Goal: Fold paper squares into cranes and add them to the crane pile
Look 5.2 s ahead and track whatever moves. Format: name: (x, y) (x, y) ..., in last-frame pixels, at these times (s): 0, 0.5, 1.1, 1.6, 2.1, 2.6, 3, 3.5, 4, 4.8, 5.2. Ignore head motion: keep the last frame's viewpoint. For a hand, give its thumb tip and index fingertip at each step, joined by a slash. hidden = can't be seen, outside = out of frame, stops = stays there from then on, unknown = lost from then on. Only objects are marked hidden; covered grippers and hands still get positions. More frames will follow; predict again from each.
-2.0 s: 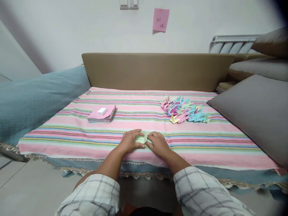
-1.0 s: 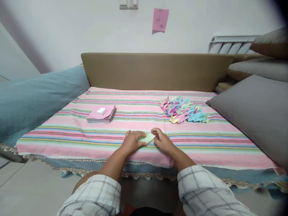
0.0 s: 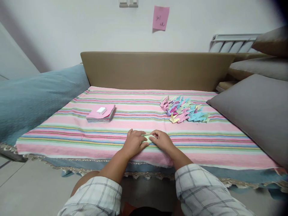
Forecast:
light green origami paper: (148, 139) (148, 140) (149, 139) (146, 139) (146, 139) (145, 139) (145, 139) (145, 139) (144, 139) stops
left hand: (149, 144)/(148, 142) (148, 145)/(147, 143) (148, 144)/(147, 142) (147, 146)/(144, 143) (144, 147)/(145, 143) (145, 146)/(145, 144) (145, 145)/(145, 144) (145, 142)/(143, 144) (141, 142)/(140, 141) (136, 144)/(136, 143) (138, 141)/(135, 145)
right hand: (150, 138)/(150, 136) (150, 137)/(151, 138) (156, 135)/(153, 133) (152, 141)/(149, 140) (153, 139)/(149, 139) (151, 140)/(147, 140) (151, 140)/(147, 140) (150, 140)/(149, 141) (148, 140)/(150, 142) (145, 142)/(146, 141) (146, 142)/(147, 142)

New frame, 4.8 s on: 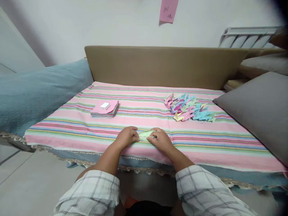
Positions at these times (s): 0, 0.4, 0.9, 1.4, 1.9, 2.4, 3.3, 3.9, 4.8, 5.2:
left hand: (138, 140)/(139, 139) (140, 138)/(137, 140) (140, 138)/(137, 139) (138, 138)/(135, 139) (137, 138)/(135, 138) (136, 138)/(134, 137) (130, 139)/(135, 137) (144, 155)/(148, 144) (141, 154)/(143, 142) (139, 153)/(141, 141)

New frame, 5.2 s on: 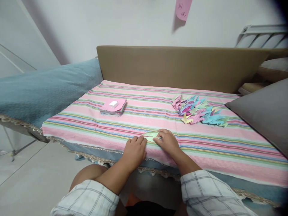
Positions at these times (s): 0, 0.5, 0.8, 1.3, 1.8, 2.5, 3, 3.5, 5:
left hand: (145, 152)/(147, 141) (141, 149)/(142, 140) (140, 148)/(139, 140) (152, 153)/(157, 144) (153, 150)/(158, 141) (153, 151)/(159, 140) stops
right hand: (155, 138)/(157, 140) (155, 138)/(157, 140) (155, 138)/(157, 140) (156, 138)/(156, 139) (160, 136)/(159, 138) (164, 135)/(163, 135) (161, 139)/(163, 137) (161, 136)/(164, 139) (162, 135)/(166, 140)

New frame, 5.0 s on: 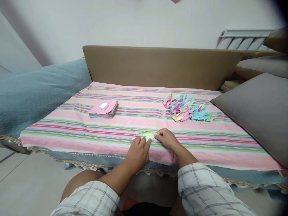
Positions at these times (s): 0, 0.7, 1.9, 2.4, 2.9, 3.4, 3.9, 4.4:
left hand: (147, 151)/(152, 139) (147, 152)/(152, 139) (146, 152)/(152, 140) (146, 151)/(151, 142) (146, 151)/(150, 141) (146, 151)/(151, 142) (144, 150)/(149, 141) (142, 149)/(142, 144)
right hand: (154, 135)/(158, 139) (155, 135)/(158, 138) (157, 145)/(150, 143) (159, 147)/(151, 142) (163, 142)/(157, 139) (158, 146)/(151, 139) (157, 148)/(148, 141) (157, 148)/(148, 141)

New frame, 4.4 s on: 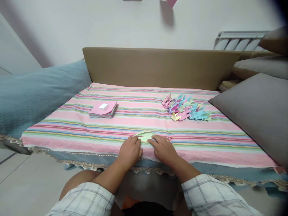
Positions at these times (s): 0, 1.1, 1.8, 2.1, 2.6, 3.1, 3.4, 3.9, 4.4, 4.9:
light green origami paper: (145, 137) (147, 135) (146, 134) (147, 133) (152, 135) (151, 136) (151, 137) (152, 137) (155, 137) (154, 138)
left hand: (141, 148)/(142, 143) (148, 147)/(149, 143) (143, 141)/(148, 140) (149, 145)/(148, 142) (144, 139)/(148, 139) (149, 140)/(150, 138) (149, 138)/(147, 140) (149, 140)/(149, 132) (152, 143)/(156, 142) (152, 146)/(157, 143)
right hand: (156, 148)/(148, 140) (162, 136)/(158, 131) (155, 143)/(149, 142) (159, 138)/(153, 131) (154, 140)/(155, 139) (154, 138)/(153, 139) (154, 137)/(154, 139) (157, 141)/(157, 141) (161, 143)/(158, 142) (159, 144)/(156, 143)

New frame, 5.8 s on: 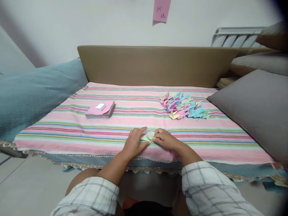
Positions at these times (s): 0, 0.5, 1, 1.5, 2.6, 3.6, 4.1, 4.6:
left hand: (148, 142)/(147, 132) (146, 138)/(146, 140) (147, 140)/(145, 141) (146, 139)/(144, 142) (142, 138)/(141, 140) (141, 142)/(147, 140) (143, 148)/(150, 141) (140, 147)/(140, 142)
right hand: (153, 140)/(153, 142) (154, 137)/(154, 139) (153, 138)/(154, 139) (153, 138)/(154, 139) (153, 138)/(154, 139) (153, 138)/(150, 135) stops

